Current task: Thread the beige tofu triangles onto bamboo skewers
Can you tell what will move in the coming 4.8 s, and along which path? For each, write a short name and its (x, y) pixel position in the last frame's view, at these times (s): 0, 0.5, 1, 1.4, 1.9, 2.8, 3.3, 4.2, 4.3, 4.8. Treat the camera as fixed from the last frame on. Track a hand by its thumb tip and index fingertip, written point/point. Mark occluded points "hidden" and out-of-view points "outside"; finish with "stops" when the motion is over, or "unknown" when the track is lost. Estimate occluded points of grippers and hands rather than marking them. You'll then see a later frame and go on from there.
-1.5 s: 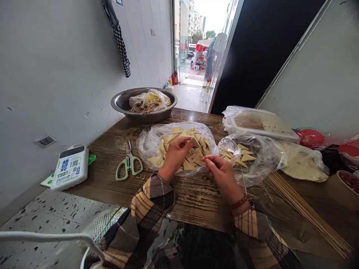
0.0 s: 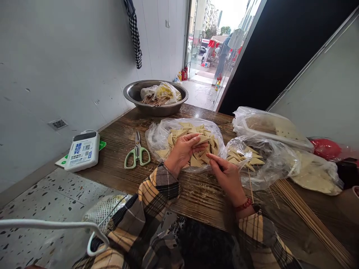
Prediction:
thin bamboo skewer: (209, 155) (210, 155) (210, 155) (212, 154) (213, 154) (210, 154) (210, 154) (218, 151) stops
beige tofu triangle: (203, 139) (204, 140) (205, 141) (209, 143) (210, 145) (208, 140) (209, 141) (218, 144) stops
left hand: (202, 138)/(202, 136) (203, 139)/(204, 137) (205, 139)/(204, 137) (209, 142)/(207, 140) (211, 143)/(209, 141) (206, 137)/(212, 141) (207, 138)/(212, 142) (190, 134)/(192, 130) (190, 135)/(192, 130) (195, 139)/(194, 133)
right hand: (211, 161)/(206, 155) (211, 161)/(206, 154) (211, 161)/(206, 154) (212, 160)/(207, 154) (213, 158)/(208, 156) (210, 161)/(206, 160) (209, 159)/(205, 158) (221, 157)/(217, 152) stops

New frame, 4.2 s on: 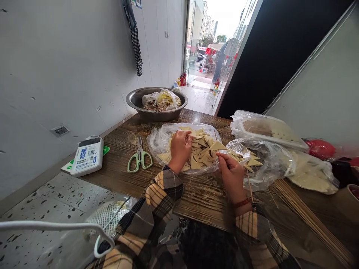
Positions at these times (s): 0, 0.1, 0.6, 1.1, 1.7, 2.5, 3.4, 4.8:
thin bamboo skewer: (218, 153) (219, 153) (220, 153) (222, 152) (216, 154) (204, 161) stops
beige tofu triangle: (217, 146) (218, 146) (218, 146) (221, 145) (215, 148) (202, 156) stops
beige tofu triangle: hidden hidden hidden hidden (198, 141) (190, 137) (193, 137) (194, 136)
left hand: (190, 137)/(192, 134) (190, 138)/(192, 134) (195, 142)/(194, 136) (207, 160)/(204, 156) (201, 140)/(200, 141) (190, 135)/(190, 135) (196, 138)/(197, 132) (193, 136)/(193, 138)
right hand: (220, 158)/(216, 154) (221, 157)/(217, 154) (222, 157)/(217, 154) (223, 156)/(218, 153) (219, 159)/(214, 156) (209, 167)/(204, 164) stops

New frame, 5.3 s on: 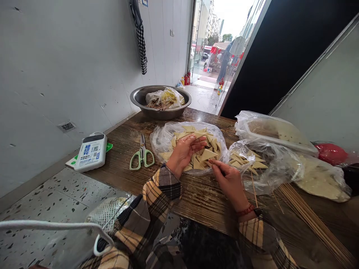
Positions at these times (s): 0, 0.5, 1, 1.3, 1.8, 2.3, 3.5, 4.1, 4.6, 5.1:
left hand: (198, 137)/(197, 139) (199, 138)/(198, 141) (197, 134)/(200, 136) (200, 136)/(203, 137) (203, 138)/(205, 142) (204, 137)/(207, 141) (202, 137)/(205, 139) (199, 136)/(202, 138) (204, 138)/(206, 139) (203, 138)/(207, 138)

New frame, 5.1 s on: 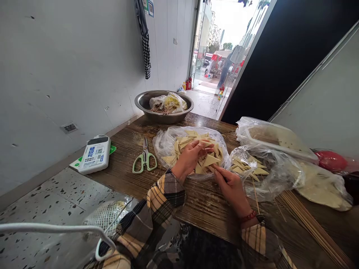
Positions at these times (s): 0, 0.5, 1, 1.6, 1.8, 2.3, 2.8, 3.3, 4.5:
thin bamboo skewer: (214, 165) (212, 166) (212, 165) (217, 163) (215, 164) (214, 164) (217, 163) (229, 160) (229, 161)
beige tofu triangle: (211, 161) (210, 161) (210, 160) (214, 156) (212, 157) (209, 156) (213, 158) (228, 155) (228, 155)
beige tofu triangle: (205, 144) (207, 147) (208, 148) (211, 148) (210, 148) (211, 147) (216, 149) (228, 146) (227, 146)
left hand: (206, 143)/(210, 143) (205, 143)/(209, 145) (207, 143)/(211, 146) (205, 141)/(212, 144) (211, 146)/(216, 146) (212, 144)/(215, 146) (216, 147)/(220, 149) (206, 141)/(207, 141) (211, 163)/(212, 163)
right hand: (215, 172)/(210, 165) (215, 172)/(210, 166) (215, 172)/(210, 165) (219, 168)/(214, 164) (216, 169)/(211, 167) (214, 167)/(208, 167) (216, 165)/(210, 168) (230, 162)/(224, 162) (230, 162)/(223, 162)

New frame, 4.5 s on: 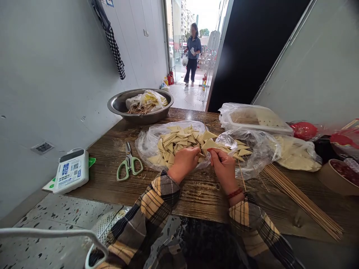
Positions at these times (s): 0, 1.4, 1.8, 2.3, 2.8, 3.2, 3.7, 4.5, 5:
thin bamboo skewer: (211, 150) (208, 154) (207, 160) (214, 177) (212, 176) (212, 175) (212, 175) (211, 171) (207, 165)
beige tofu triangle: (210, 145) (207, 149) (204, 155) (211, 172) (209, 171) (210, 170) (209, 170) (209, 167) (204, 161)
beige tofu triangle: (208, 136) (203, 141) (199, 148) (206, 163) (204, 162) (205, 162) (205, 162) (205, 158) (199, 154)
beige tofu triangle: hidden (184, 136) (185, 134) (191, 142) (193, 142) (194, 142) (194, 143) (197, 144) (190, 141)
left hand: (197, 155)/(199, 155) (183, 137)/(185, 134) (186, 139)/(183, 130) (191, 140)/(191, 139) (191, 141)/(191, 141) (192, 141)/(192, 142) (192, 142)/(193, 141) (196, 144)/(196, 145) (188, 139)/(194, 140)
right hand: (212, 151)/(207, 152) (209, 156)/(204, 155) (207, 162)/(202, 162) (214, 181)/(210, 180) (213, 180)/(209, 179) (213, 179)/(209, 178) (213, 178)/(209, 177) (212, 174)/(208, 173) (208, 168)/(204, 168)

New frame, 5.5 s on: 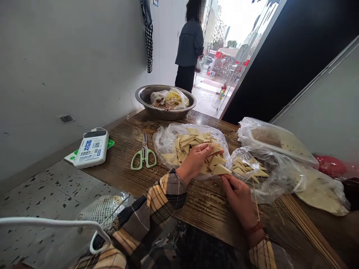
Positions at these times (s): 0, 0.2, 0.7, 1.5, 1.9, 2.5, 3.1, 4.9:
thin bamboo skewer: (222, 175) (222, 174) (221, 174) (220, 170) (225, 172) (276, 192) (267, 183) hidden
beige tofu triangle: (220, 170) (220, 169) (219, 169) (217, 164) (222, 165) (271, 182) hidden hidden
beige tofu triangle: (217, 161) (217, 160) (216, 159) (213, 155) (219, 155) (262, 173) hidden hidden
beige tofu triangle: (215, 149) (217, 150) (213, 150) (214, 147) (220, 147) (258, 165) hidden hidden
left hand: (216, 146)/(220, 150) (216, 148)/(221, 152) (213, 142)/(218, 146) (217, 146)/(221, 148) (219, 143)/(223, 144) (207, 135)/(214, 141) (200, 131)/(207, 138) (211, 150)/(213, 151)
right hand: (223, 178)/(218, 178) (223, 178)/(217, 178) (222, 176)/(217, 177) (222, 175)/(215, 172) (227, 176)/(220, 173) (275, 193)/(268, 193) (276, 188)/(271, 185) (254, 183)/(246, 178)

